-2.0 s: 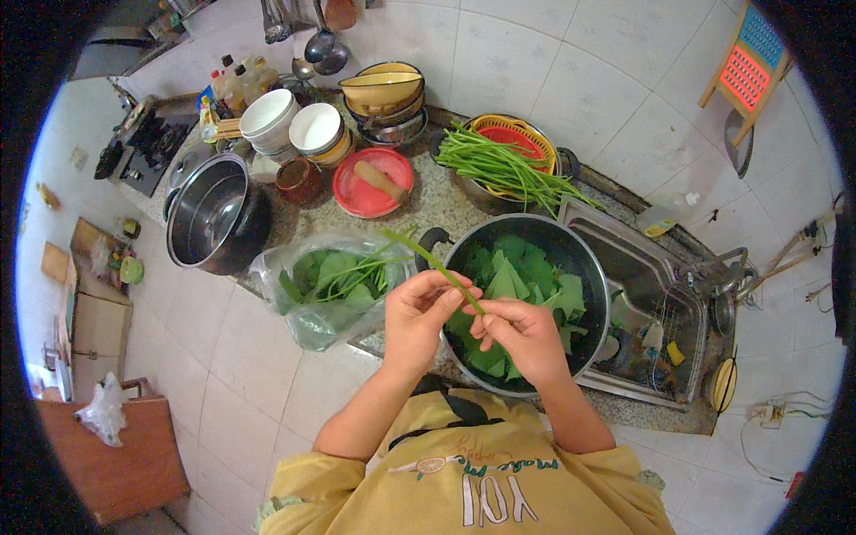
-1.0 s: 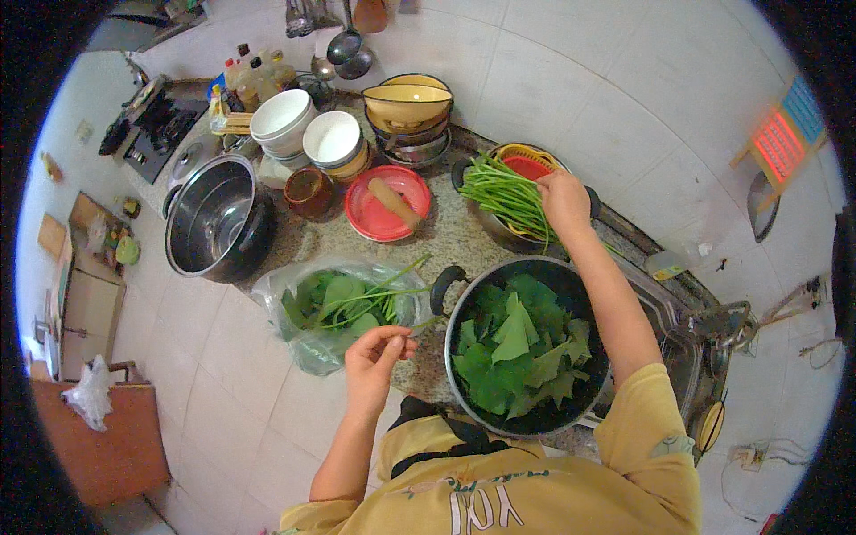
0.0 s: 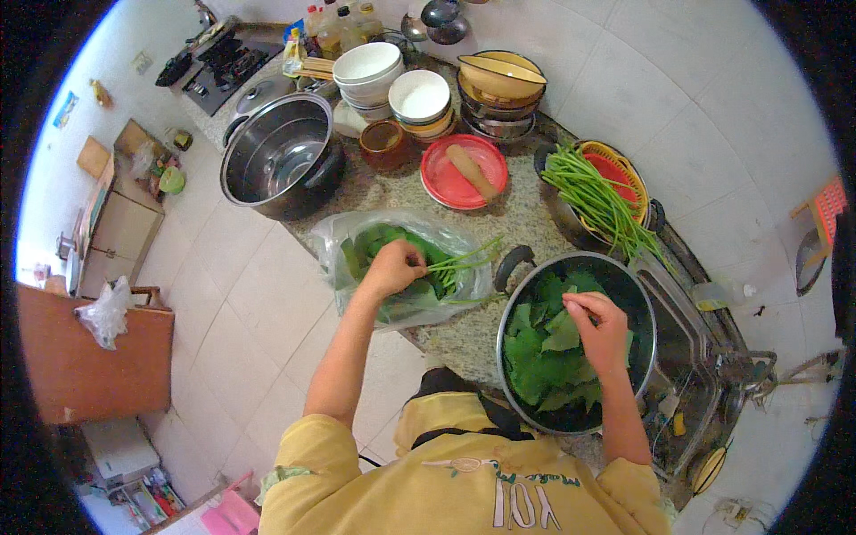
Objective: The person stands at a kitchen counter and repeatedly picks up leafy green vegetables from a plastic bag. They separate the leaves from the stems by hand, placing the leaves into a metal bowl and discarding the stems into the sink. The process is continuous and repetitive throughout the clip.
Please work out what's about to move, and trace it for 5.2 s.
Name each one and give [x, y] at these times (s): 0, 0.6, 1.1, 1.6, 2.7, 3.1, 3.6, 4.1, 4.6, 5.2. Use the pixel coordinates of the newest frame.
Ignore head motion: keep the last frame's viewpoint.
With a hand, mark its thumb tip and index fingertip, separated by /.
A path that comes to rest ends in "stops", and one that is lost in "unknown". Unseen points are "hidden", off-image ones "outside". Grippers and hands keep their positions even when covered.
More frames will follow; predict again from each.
broad green leaf with stem: [448, 262] [427, 255] [559, 350] [587, 356] [601, 377] [604, 377] [604, 364] [606, 369] [610, 367] [625, 371]
left hand: [423, 273]/[420, 267] [395, 249]/[395, 242] [521, 354]/[536, 342] [566, 409]/[584, 381] [576, 332]/[579, 317] [560, 330]/[587, 303] [568, 368]/[570, 359] [553, 371]/[555, 363] [552, 360]/[554, 362] [554, 327]/[562, 299]
right hand: [570, 305]/[568, 297] [550, 338]/[547, 329] [545, 347]/[537, 331] [609, 366]/[601, 360] [620, 382]/[614, 379] [618, 382]/[611, 378] [629, 374]/[625, 366] [650, 380]/[652, 374] [652, 382]/[655, 376] [645, 380]/[648, 378]

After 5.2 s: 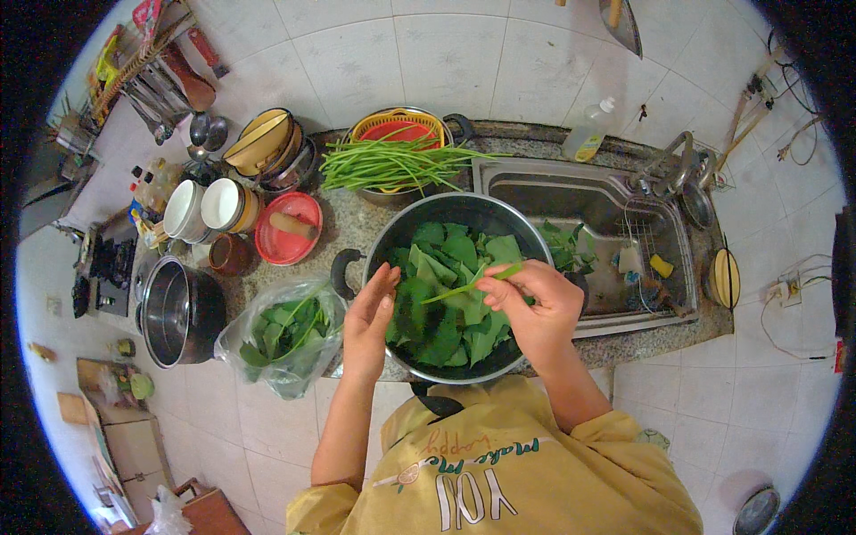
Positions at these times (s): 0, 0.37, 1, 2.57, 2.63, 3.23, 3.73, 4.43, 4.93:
pointed green leaf with long curved stem: hidden hidden hidden hidden hidden [283, 315] [328, 315] [417, 285] [418, 317]
left hand: [389, 297]/[386, 270] [396, 305]/[413, 296] [458, 350]/[461, 346] [341, 365]/[348, 359] [342, 359]/[347, 353] [273, 333]/[273, 328] [299, 318]/[302, 301] [407, 387]/[370, 306] [401, 334]/[402, 321]
right hand: [490, 279]/[491, 275] [507, 257]/[499, 263] [500, 253]/[489, 272] [379, 143]/[371, 132] [375, 144]/[366, 131] [427, 264]/[420, 258] [361, 331]/[344, 282] [427, 250]/[420, 256] [417, 320]/[399, 284]

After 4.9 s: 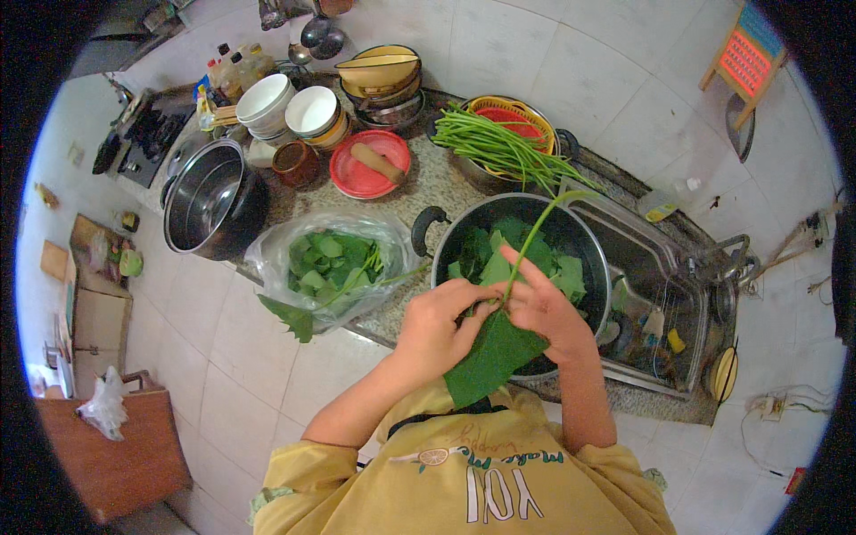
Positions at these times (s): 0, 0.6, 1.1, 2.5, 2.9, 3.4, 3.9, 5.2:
pointed green leaf with long curved stem: [508, 297] [518, 295] [515, 305] [524, 291] [499, 278] [497, 274] [505, 267] [573, 279]
left hand: [486, 307]/[491, 296] [490, 291]/[496, 281] [491, 276]/[502, 277] [520, 321]/[515, 301] [503, 297]/[514, 287] [510, 282]/[517, 275] [513, 274]/[523, 269] [501, 305]/[510, 272]
right hand: [511, 300]/[497, 260] [521, 328]/[524, 264] [540, 330]/[519, 277] [531, 331]/[540, 268] [539, 330]/[549, 278] [549, 318]/[544, 297] [659, 302]/[663, 295] [609, 262]/[604, 260]

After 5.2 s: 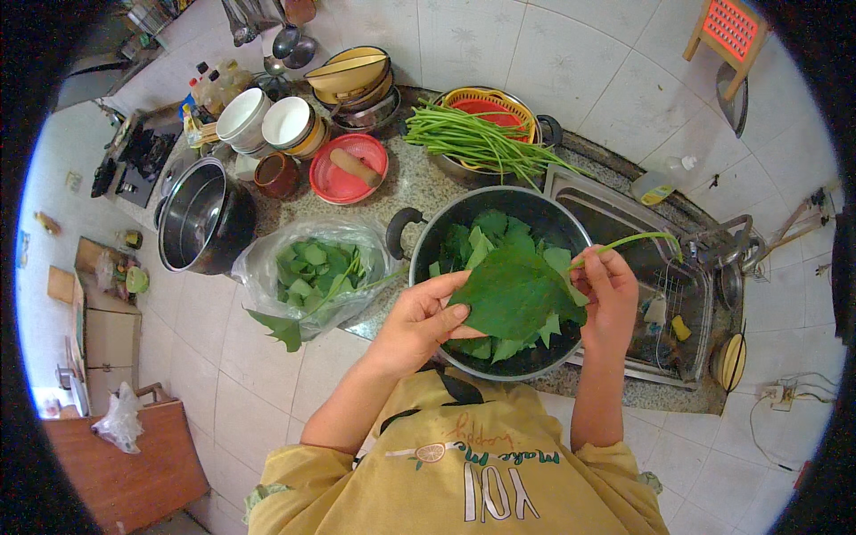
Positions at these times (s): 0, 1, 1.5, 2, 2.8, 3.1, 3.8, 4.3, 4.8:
pointed green leaf with long curved stem: [548, 277] [541, 276] [537, 284] [537, 299] [515, 294] [519, 298] [527, 291] [523, 284] [531, 277]
left hand: [468, 309]/[479, 273] [437, 334]/[424, 244] [490, 312]/[473, 233] [393, 269]/[384, 228] [463, 294]/[455, 277] [463, 284]/[456, 258] [453, 328]/[469, 343] [453, 316]/[471, 324] [426, 260]/[440, 258]
right hand: [590, 255]/[584, 253] [588, 266]/[580, 261] [573, 271]/[562, 270] [548, 294]/[542, 299] [542, 282]/[532, 280] [519, 295]/[513, 290] [592, 252]/[592, 237] [581, 251]/[582, 240] [591, 248]/[591, 242]

